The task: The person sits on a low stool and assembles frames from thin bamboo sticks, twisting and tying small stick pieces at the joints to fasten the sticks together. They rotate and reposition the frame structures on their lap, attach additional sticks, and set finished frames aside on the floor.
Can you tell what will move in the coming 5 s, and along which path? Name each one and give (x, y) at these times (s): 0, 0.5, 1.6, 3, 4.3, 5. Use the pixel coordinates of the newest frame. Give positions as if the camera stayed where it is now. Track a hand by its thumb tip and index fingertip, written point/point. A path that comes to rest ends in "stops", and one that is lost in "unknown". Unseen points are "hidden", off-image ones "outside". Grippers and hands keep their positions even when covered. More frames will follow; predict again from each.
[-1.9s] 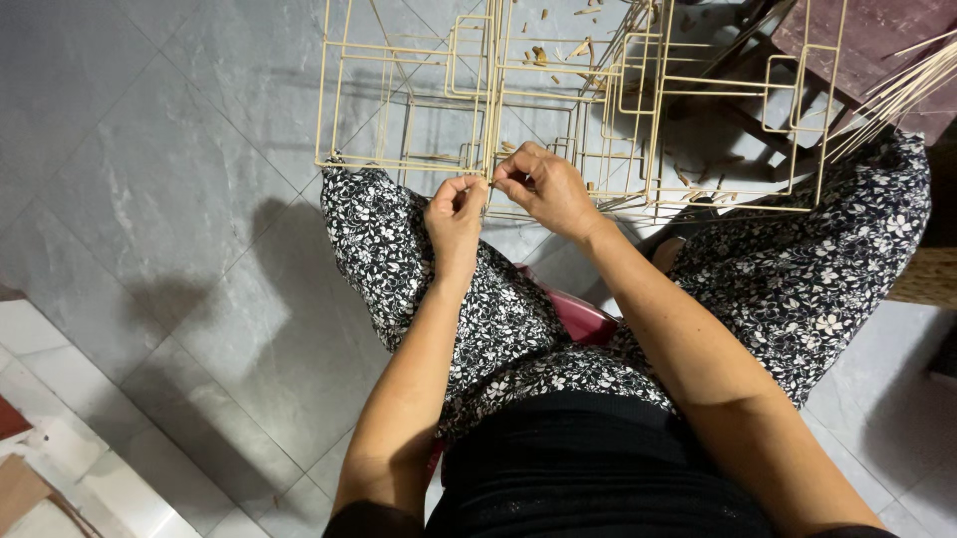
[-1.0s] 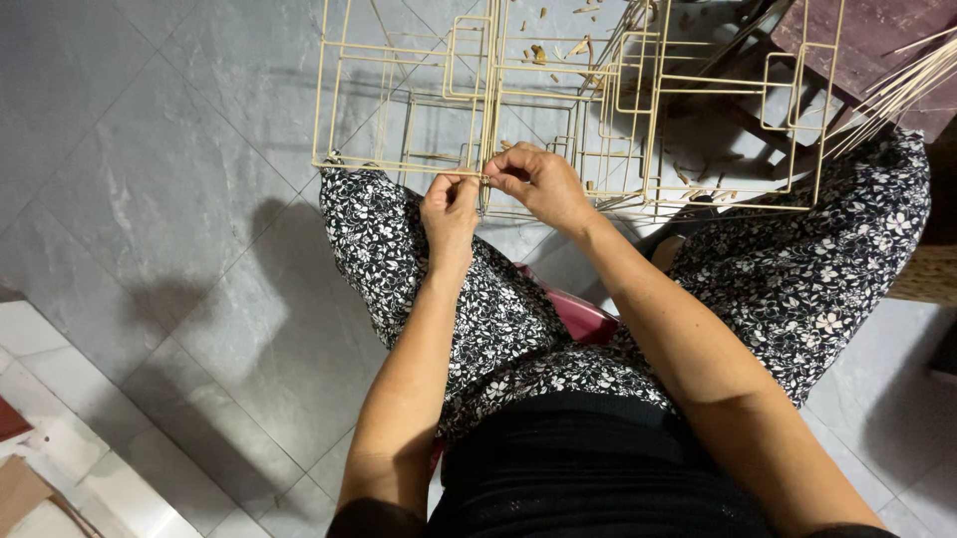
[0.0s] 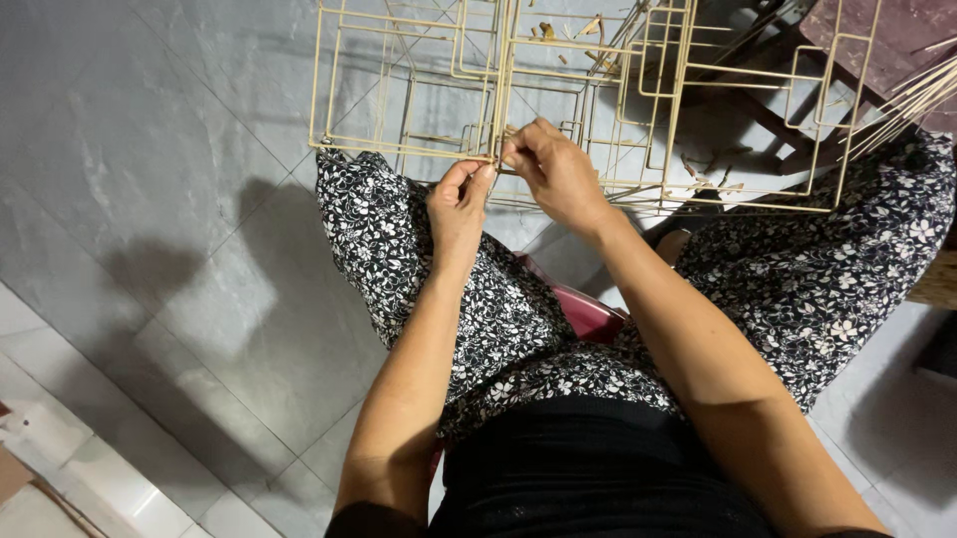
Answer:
left hand: (489, 168)/(494, 170) (478, 157)/(480, 153) (486, 157)/(481, 152) (482, 156)/(480, 162) (480, 165)/(484, 158) (474, 152)/(478, 157)
right hand: (509, 155)/(516, 154) (493, 162)/(499, 157) (497, 148)/(504, 142) (493, 153)/(493, 141) (506, 183)/(485, 151) (489, 164)/(496, 155)

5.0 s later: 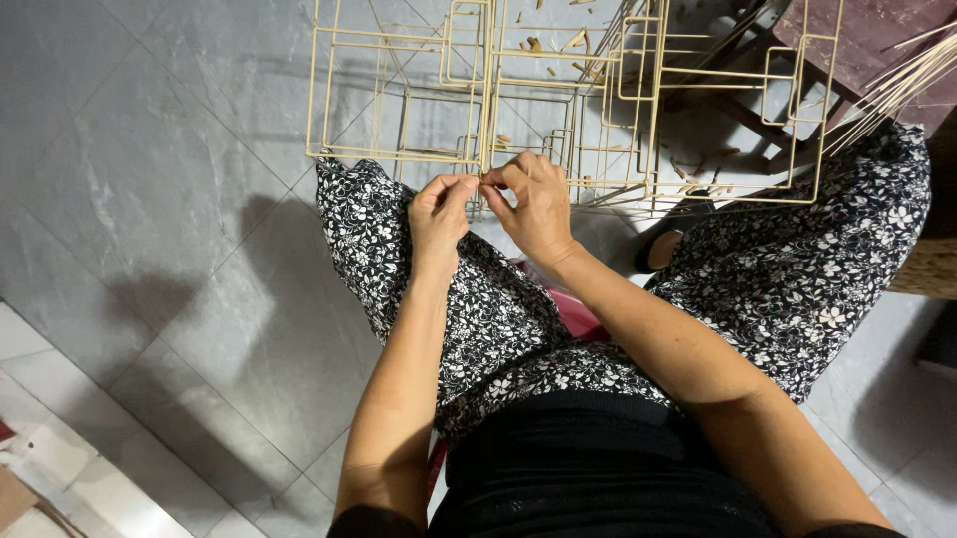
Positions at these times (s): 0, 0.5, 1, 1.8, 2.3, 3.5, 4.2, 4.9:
right hand: (483, 191)/(489, 182) (485, 195)/(496, 187) (502, 193)/(493, 177) (493, 190)/(501, 188) (507, 203)/(490, 185) (491, 196)/(494, 187) (491, 194)/(495, 186) (485, 200)/(493, 200)

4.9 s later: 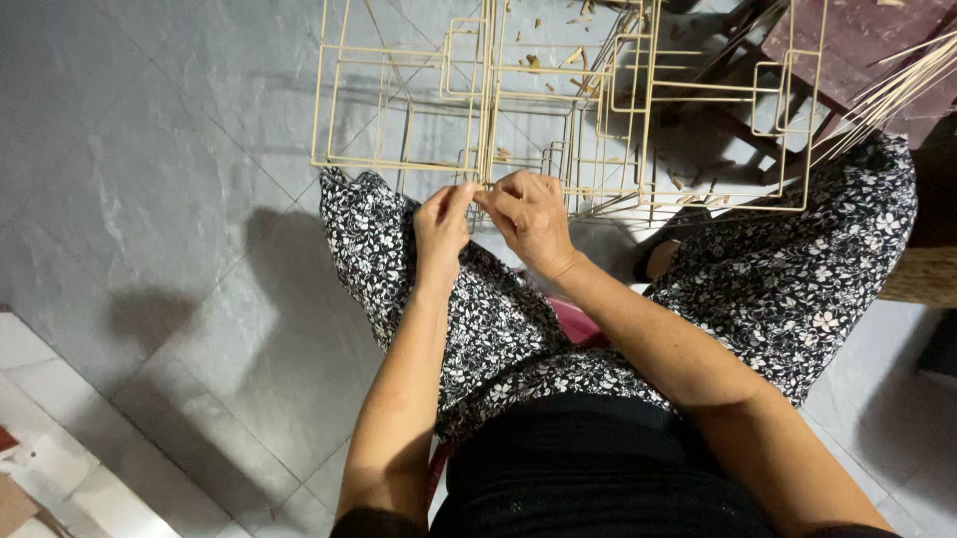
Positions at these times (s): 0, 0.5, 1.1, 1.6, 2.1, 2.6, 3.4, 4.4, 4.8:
cream box-shaped stick frame: (402, 82) (402, 82) (402, 82) (403, 78) (386, 67) (388, 75) stops
left hand: (467, 190)/(476, 198) (470, 194)/(479, 202) (469, 194)/(469, 195) (454, 172)/(453, 180) (419, 164)/(436, 159) (497, 202)/(516, 219) (540, 227)/(554, 239) (621, 236)/(617, 234) (622, 234)/(620, 232)
right hand: (480, 203)/(488, 203) (487, 197)/(492, 190) (486, 181)/(492, 175) (493, 172)/(499, 172) (531, 140)/(533, 146) (514, 242)/(520, 241) (640, 235)/(639, 226) (632, 236)/(627, 240) (631, 239)/(628, 243)

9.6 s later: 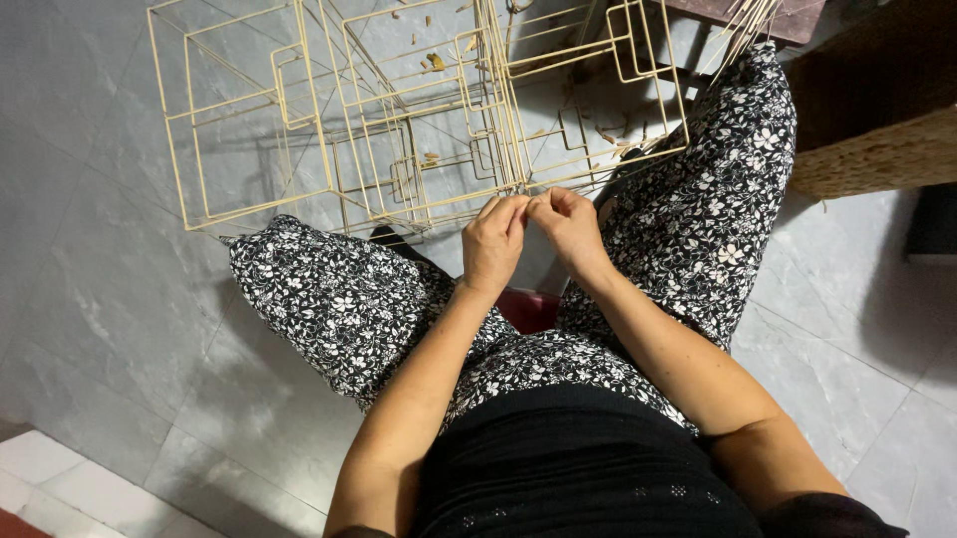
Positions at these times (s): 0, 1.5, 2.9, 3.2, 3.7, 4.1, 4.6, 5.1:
left hand: (523, 204)/(524, 199) (530, 181)/(522, 186) (537, 176)/(527, 182) (529, 172)/(525, 179) (523, 182)/(528, 179) (535, 174)/(522, 183) (532, 174)/(526, 181) (522, 180)/(525, 177)
right hand: (533, 203)/(532, 213) (540, 177)/(530, 184) (537, 183)/(534, 185) (546, 181)/(544, 191) (535, 185)/(539, 194) (537, 185)/(539, 193) (542, 181)/(538, 184) (539, 182)/(538, 184)

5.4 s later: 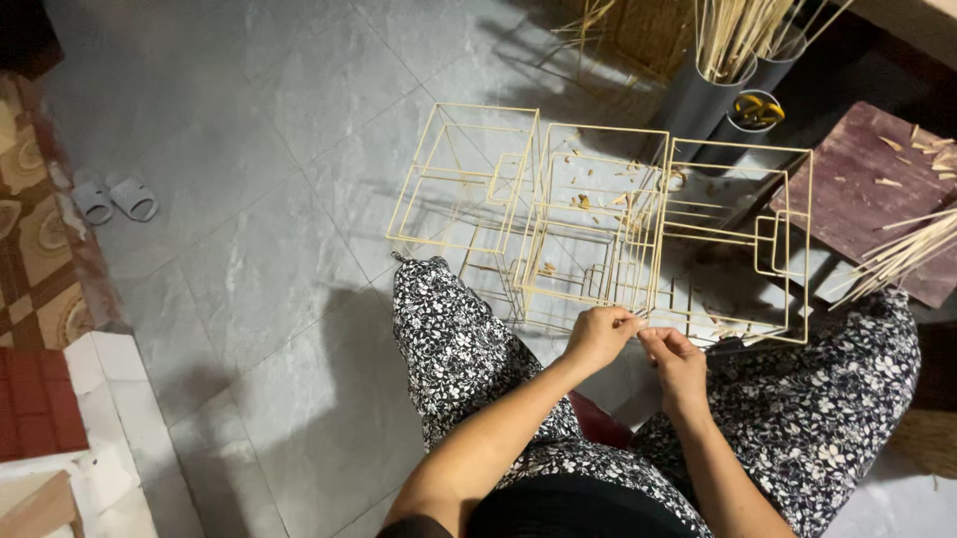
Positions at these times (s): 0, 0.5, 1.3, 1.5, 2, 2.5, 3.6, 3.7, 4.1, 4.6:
left hand: (640, 323)/(635, 325) (644, 336)/(638, 336) (627, 340)/(626, 337) (640, 343)/(632, 342) (636, 339)/(634, 342) (632, 340)/(634, 341) (639, 336)/(635, 335) (646, 335)/(638, 336) (645, 342)/(635, 341) (631, 341)/(630, 340)
right hand: (647, 333)/(645, 337) (647, 344)/(644, 343) (643, 350)/(644, 354) (639, 353)/(640, 356) (640, 351)/(639, 353) (641, 350)/(639, 352) (643, 345)/(644, 339) (642, 345)/(640, 340) (641, 347)/(640, 348) (643, 349)/(642, 353)

